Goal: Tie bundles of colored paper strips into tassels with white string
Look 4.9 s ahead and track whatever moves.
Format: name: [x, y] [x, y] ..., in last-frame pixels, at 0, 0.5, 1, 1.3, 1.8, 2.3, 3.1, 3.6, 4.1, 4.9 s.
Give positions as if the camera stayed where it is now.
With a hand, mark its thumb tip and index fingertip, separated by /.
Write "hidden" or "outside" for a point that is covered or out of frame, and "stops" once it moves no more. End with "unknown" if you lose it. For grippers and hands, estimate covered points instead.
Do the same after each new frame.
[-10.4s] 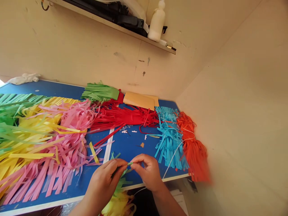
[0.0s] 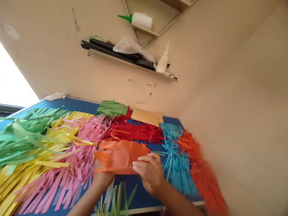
orange fringed paper tassel: [122, 157] [131, 171] [130, 164] [131, 170] [131, 166] [129, 164] [131, 165] [134, 164] [133, 160] [133, 161]
right hand: [139, 169]/[131, 167] [139, 172]/[132, 167] [128, 166]/[127, 156] [174, 162]/[174, 154] [135, 182]/[136, 170] [138, 171]/[138, 170] [140, 163]/[141, 164] [141, 172]/[140, 166] [142, 160]/[143, 163] [143, 161]/[145, 162]

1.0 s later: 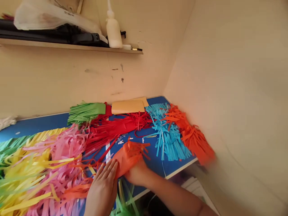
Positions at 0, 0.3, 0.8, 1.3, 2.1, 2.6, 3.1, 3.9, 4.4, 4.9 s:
orange fringed paper tassel: [122, 162] [126, 165] [124, 162] [121, 161] [125, 160] [127, 159] [126, 155] stops
left hand: [115, 176]/[118, 162] [125, 175]/[128, 163] [124, 174]/[128, 163] [116, 168]/[117, 168] [117, 157]/[114, 161] [119, 168]/[123, 162] [119, 161]/[117, 161] [118, 156]/[116, 159] [124, 158]/[122, 157] [120, 159]/[120, 160]
right hand: [120, 165]/[117, 155] [162, 142]/[160, 135] [131, 175]/[129, 164] [133, 163]/[133, 162] [133, 154]/[135, 155] [136, 162]/[134, 157] [134, 151]/[136, 153] [136, 152]/[138, 152] [130, 151]/[132, 153] [131, 152]/[132, 154]

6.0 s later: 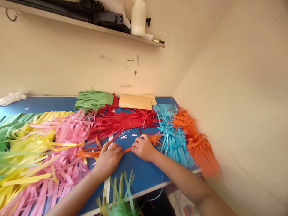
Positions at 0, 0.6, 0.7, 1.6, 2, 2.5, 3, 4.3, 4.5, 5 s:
orange fringed paper tassel: [127, 150] [129, 151] [129, 153] [132, 150] [130, 168] [127, 206] [97, 202] [122, 206] [123, 202] [128, 202]
left hand: [122, 153]/[125, 154] [119, 156]/[123, 154] [118, 157]/[121, 156] [129, 153]/[130, 153] [123, 170]/[130, 168] [124, 183]/[130, 180] [86, 179]/[86, 178] [131, 173]/[132, 171] [133, 176]/[133, 172] [131, 175]/[135, 174]
right hand: [132, 149]/[133, 150] [135, 149]/[135, 151] [138, 149]/[139, 149] [136, 148]/[138, 151] [128, 168]/[133, 175] [126, 184]/[127, 175] [120, 137]/[118, 137] [133, 171]/[132, 168] [132, 175]/[132, 169] [137, 172]/[134, 173]

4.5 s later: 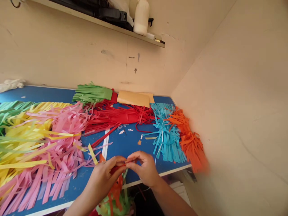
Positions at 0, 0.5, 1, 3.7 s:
orange fringed paper tassel: [116, 187] [120, 187] [121, 186] [120, 195]
white string: [157, 157] [157, 157] [157, 157] [136, 154]
left hand: [126, 165]/[127, 162] [125, 164]/[128, 163] [126, 166]/[130, 165] [125, 169]/[123, 167]
right hand: [126, 164]/[126, 159] [130, 161]/[128, 162] [131, 162]/[129, 163] [130, 168]/[129, 176]

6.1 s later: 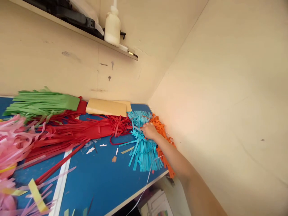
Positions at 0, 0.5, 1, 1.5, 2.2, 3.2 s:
blue fringed paper sheet: [144, 143] [143, 137] [144, 137] [144, 133] [145, 136] [149, 122]
right hand: [144, 131]/[142, 132] [144, 130]/[145, 131] [147, 127]/[146, 127] [147, 127]/[146, 125] [146, 129]/[146, 128] [161, 114]/[160, 115]

